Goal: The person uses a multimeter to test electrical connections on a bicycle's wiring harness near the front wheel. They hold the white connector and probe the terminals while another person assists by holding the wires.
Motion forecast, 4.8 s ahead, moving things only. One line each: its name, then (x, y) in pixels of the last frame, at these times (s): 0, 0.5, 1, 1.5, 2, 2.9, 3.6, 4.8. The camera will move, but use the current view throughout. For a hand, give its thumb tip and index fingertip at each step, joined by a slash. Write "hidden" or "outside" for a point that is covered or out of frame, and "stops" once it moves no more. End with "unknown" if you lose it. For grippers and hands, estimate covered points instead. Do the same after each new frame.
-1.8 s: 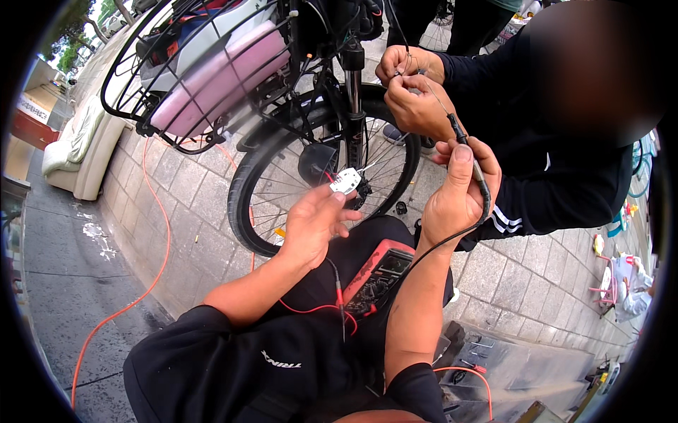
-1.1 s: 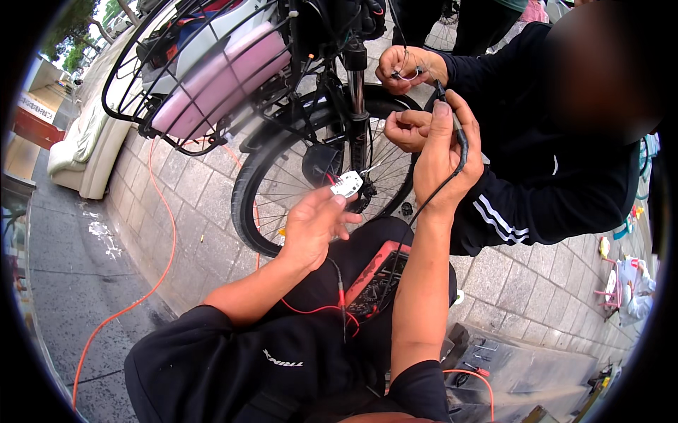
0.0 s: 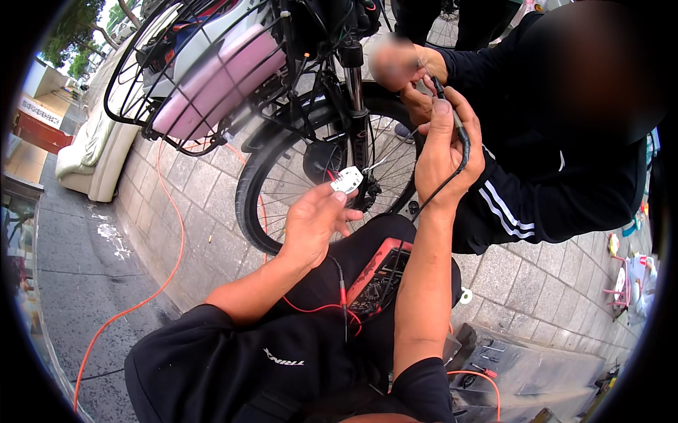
black and gray corded probe: (450, 110) (452, 121) (446, 128) (437, 118) (436, 110) (425, 218) (392, 228) (386, 229)
right hand: (444, 108)/(447, 92) (446, 116)/(447, 101) (440, 122)/(442, 108) (430, 114)/(431, 100) (432, 108)/(432, 90) (416, 212)/(418, 197) (385, 226)/(386, 210) (380, 226)/(378, 212)

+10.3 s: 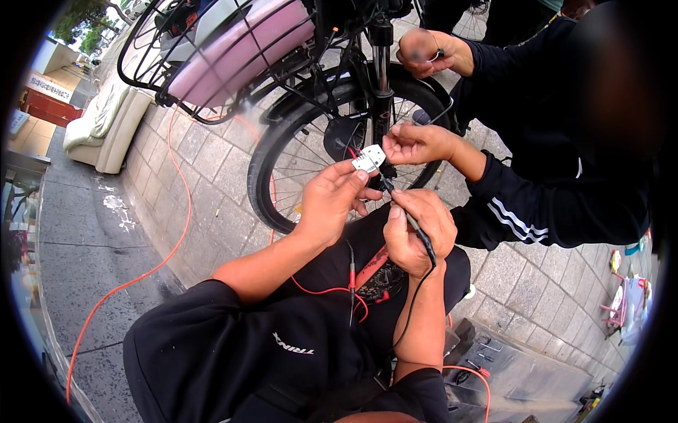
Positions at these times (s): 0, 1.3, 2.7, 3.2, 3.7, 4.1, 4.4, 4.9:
black and gray corded probe: (408, 216) (403, 217) (402, 216) (401, 217) (402, 219) (401, 218) (397, 217) (394, 216)

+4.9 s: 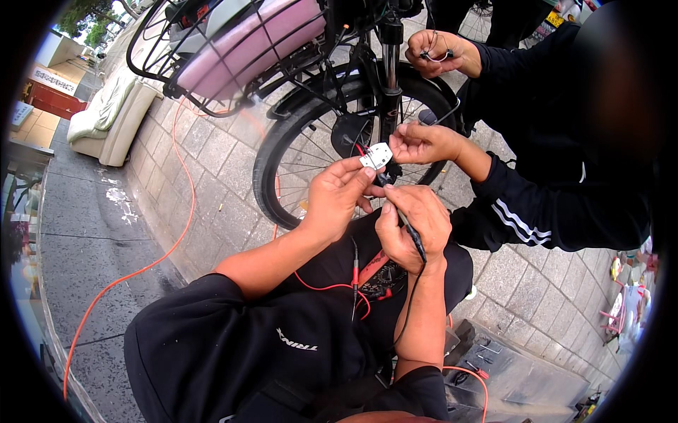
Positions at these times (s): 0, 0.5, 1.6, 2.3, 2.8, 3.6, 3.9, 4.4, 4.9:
black and gray corded probe: (400, 213) (401, 211) (410, 200) (454, 129) (456, 111) (456, 110) (457, 109) (457, 108) (465, 154)
right hand: (394, 203)/(393, 190) (395, 202)/(393, 188) (402, 195)/(398, 180) (443, 130)/(454, 112) (442, 107)/(452, 88) (444, 107)/(455, 84) (447, 107)/(455, 85) (444, 104)/(453, 85) (456, 148)/(460, 129)

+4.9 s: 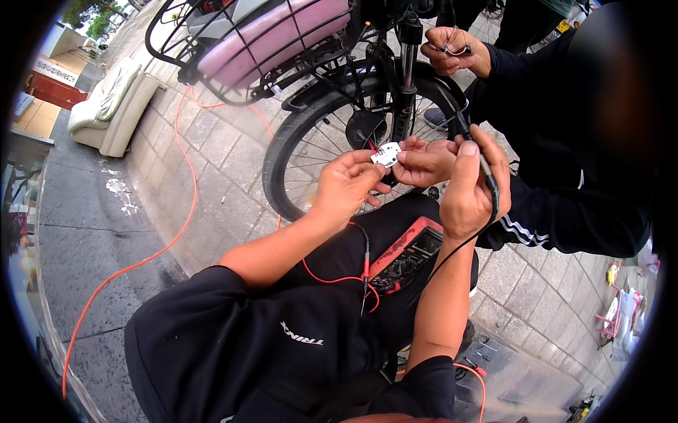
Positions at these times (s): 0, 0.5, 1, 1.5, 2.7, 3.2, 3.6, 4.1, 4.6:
black and gray corded probe: (478, 153) (425, 199) (423, 199) (427, 192) (425, 201) (425, 200) (423, 203) (413, 209) (406, 214)
right hand: (470, 147)/(474, 129) (414, 195)/(415, 181) (415, 194)/(414, 179) (415, 190)/(414, 176) (417, 198)/(418, 185) (415, 197)/(416, 184) (413, 197)/(413, 184) (404, 201)/(406, 189) (402, 204)/(401, 193)

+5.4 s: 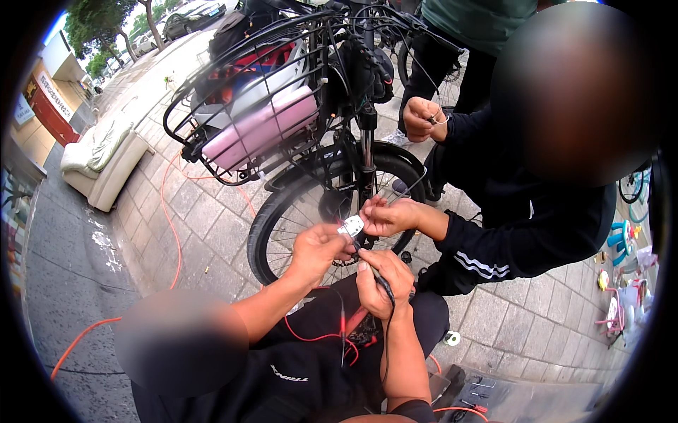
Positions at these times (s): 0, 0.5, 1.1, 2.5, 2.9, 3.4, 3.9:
black and gray corded probe: (373, 269) (373, 268) (403, 276) (429, 335) (398, 291) (371, 256) (371, 242)
right hand: (366, 264)/(365, 253) (368, 263)/(368, 252) (395, 272)/(397, 258) outside/(417, 409) (402, 282)/(395, 267) (369, 249)/(370, 241) (368, 235)/(366, 228)

